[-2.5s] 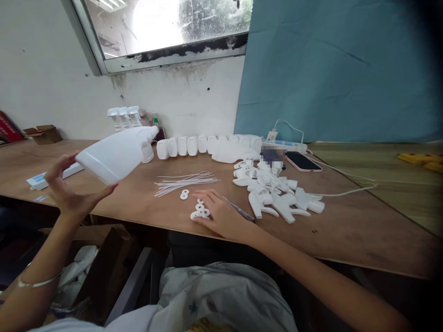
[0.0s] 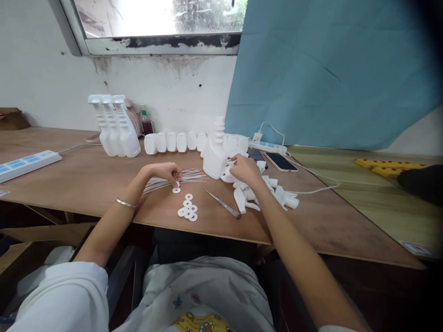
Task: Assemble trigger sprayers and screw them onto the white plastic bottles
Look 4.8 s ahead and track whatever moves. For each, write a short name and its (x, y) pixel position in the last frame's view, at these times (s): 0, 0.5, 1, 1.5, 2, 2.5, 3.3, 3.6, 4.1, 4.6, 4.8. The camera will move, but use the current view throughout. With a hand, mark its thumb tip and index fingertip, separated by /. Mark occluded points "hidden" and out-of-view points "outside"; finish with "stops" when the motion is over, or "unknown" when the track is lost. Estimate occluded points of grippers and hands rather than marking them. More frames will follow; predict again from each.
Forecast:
white ring gasket: (178, 184) (184, 172) (192, 165) (198, 175) (196, 167) (198, 169) (197, 171) (197, 172) hidden hidden hidden
white trigger sprayer head: (229, 172) (227, 172) (211, 162) (196, 182) (196, 176) (194, 178) (194, 178) (194, 178) (196, 177) stops
left hand: (177, 188)/(176, 183) (187, 174)/(185, 173) (193, 165)/(191, 165) (200, 175)/(193, 169) (196, 172)/(202, 165) (200, 172)/(202, 168) (196, 173)/(203, 165) (197, 174)/(204, 166) (199, 174)/(205, 168) stops
right hand: (235, 170)/(232, 161) (227, 176)/(230, 169) (211, 166)/(213, 155) (196, 179)/(198, 167) (197, 176)/(198, 175) (198, 178)/(198, 177) (197, 178)/(196, 169) (197, 179)/(197, 171) (197, 179)/(199, 174) stops

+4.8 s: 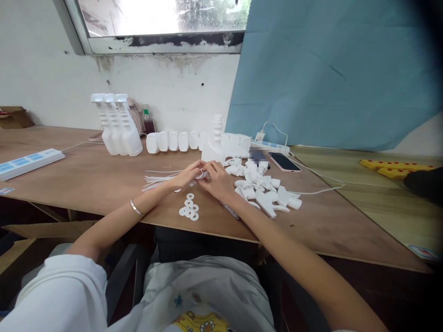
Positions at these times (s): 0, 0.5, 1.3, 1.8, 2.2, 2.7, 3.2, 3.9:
white ring gasket: hidden (198, 172) (203, 167) (206, 164) (206, 165) (202, 170) (198, 175) (198, 175)
white trigger sprayer head: (200, 176) (199, 175) (210, 170) (211, 170) (211, 171) (199, 178) (197, 182) (197, 182)
left hand: (201, 174)/(207, 169) (200, 172)/(207, 168) (205, 171)/(206, 165) (206, 171)/(203, 170) (206, 172)/(207, 171) (175, 182)/(173, 178) (171, 178)/(170, 177) (171, 176)/(170, 176)
right hand: (200, 177)/(202, 175) (199, 177)/(200, 173) (207, 172)/(208, 167) (208, 172)/(209, 167) (208, 173)/(209, 168) (201, 176)/(206, 173) (197, 181)/(202, 177) (197, 181)/(202, 178)

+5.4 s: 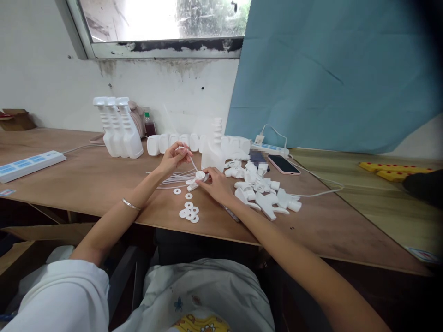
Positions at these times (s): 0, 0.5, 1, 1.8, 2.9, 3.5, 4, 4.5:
white trigger sprayer head: (197, 182) (197, 182) (198, 182) (198, 182) (198, 183) (199, 182) (222, 156) (292, 139)
thin white dip tube: (190, 158) (190, 156) (191, 156) (192, 156) (205, 149) (204, 156) (228, 128) (258, 92)
left hand: (188, 151)/(186, 150) (189, 152)/(188, 150) (190, 152)/(189, 151) (192, 153)/(192, 151) (203, 173)/(202, 168) (204, 176)/(205, 168) (204, 152)/(202, 141) (209, 160)/(207, 149)
right hand: (198, 180)/(201, 176) (198, 180)/(202, 176) (198, 180)/(202, 176) (198, 181)/(202, 176) (198, 181)/(202, 177) (197, 183)/(203, 178) (219, 158)/(227, 153) (297, 136)/(298, 135)

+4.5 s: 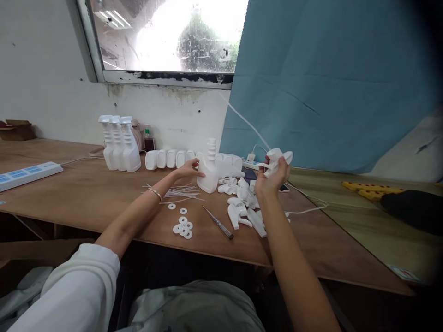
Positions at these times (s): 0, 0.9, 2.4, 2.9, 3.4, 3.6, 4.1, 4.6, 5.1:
white plastic bottle: (208, 172) (161, 149) (180, 162) (180, 162) (181, 163) (182, 163) (181, 162) (181, 164) (182, 166)
white trigger sprayer head: (276, 160) (265, 162) (220, 178) (219, 179) (218, 189) (219, 186) (217, 188) stops
thin white dip tube: (246, 121) (218, 146) hidden hidden hidden hidden hidden hidden hidden
left hand: (204, 176)/(202, 166) (159, 158)/(154, 147) (172, 168)/(181, 161) (171, 168)/(181, 161) (173, 165)/(181, 163) (174, 165)/(182, 163) (175, 164)/(181, 162) (174, 164)/(182, 162) (178, 165)/(184, 161)
right hand: (280, 159)/(281, 157) (267, 160)/(269, 157) (212, 178)/(218, 174) (210, 180)/(216, 178) (215, 175)/(216, 187) (215, 173)/(217, 178) (209, 176)/(212, 180) (208, 179)/(211, 185) (214, 171)/(210, 179)

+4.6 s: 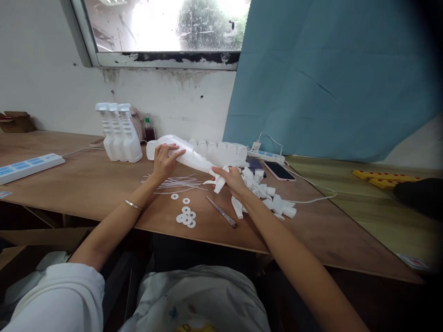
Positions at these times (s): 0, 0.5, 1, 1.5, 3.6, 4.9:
white plastic bottle: (183, 153) (184, 155) (185, 158) (170, 165) (123, 149) (140, 145)
white trigger sprayer head: (219, 179) (219, 176) (219, 170) (219, 170) (110, 110) (137, 109)
left hand: (176, 153)/(183, 151) (179, 154)/(186, 150) (182, 161)/(186, 147) (206, 172)/(213, 155) (129, 160)/(117, 147) (149, 161)/(141, 168)
right hand: (211, 168)/(214, 175) (217, 160)/(213, 168) (213, 170)/(213, 164) (217, 166)/(215, 171) (201, 179)/(200, 185) (201, 179)/(201, 183)

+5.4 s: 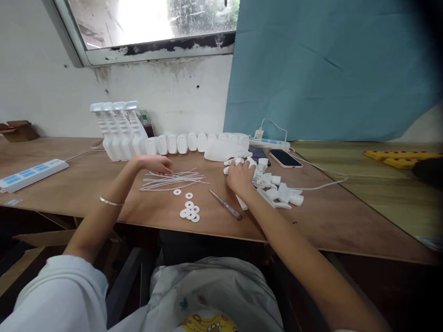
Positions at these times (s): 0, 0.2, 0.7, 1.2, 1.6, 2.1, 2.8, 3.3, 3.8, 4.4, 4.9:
white ring gasket: (189, 196) (189, 196) (190, 196) (202, 173) (204, 167) (206, 162) hidden hidden hidden (206, 167) hidden
white trigger sprayer head: (231, 167) (231, 167) (225, 165) (217, 158) (208, 169) (208, 166) (208, 169) (208, 169) (208, 171) (208, 168) (206, 166)
left hand: (170, 175)/(164, 174) (187, 197)/(186, 191) (190, 203)/(191, 194) (204, 176)/(204, 177) (209, 173)/(204, 163) (209, 174)/(206, 158) (207, 174)/(201, 168) (206, 175)/(202, 171) (207, 176)/(203, 173) (209, 174)/(207, 167) (204, 174)/(206, 156)
right hand: (233, 172)/(233, 167) (234, 170)/(233, 167) (225, 169)/(228, 162) (215, 162)/(219, 155) (206, 171)/(206, 165) (205, 170)/(208, 160) (202, 176)/(207, 165) (204, 175)/(206, 171) (205, 175)/(208, 174) (203, 176)/(210, 161) (203, 170)/(209, 163)

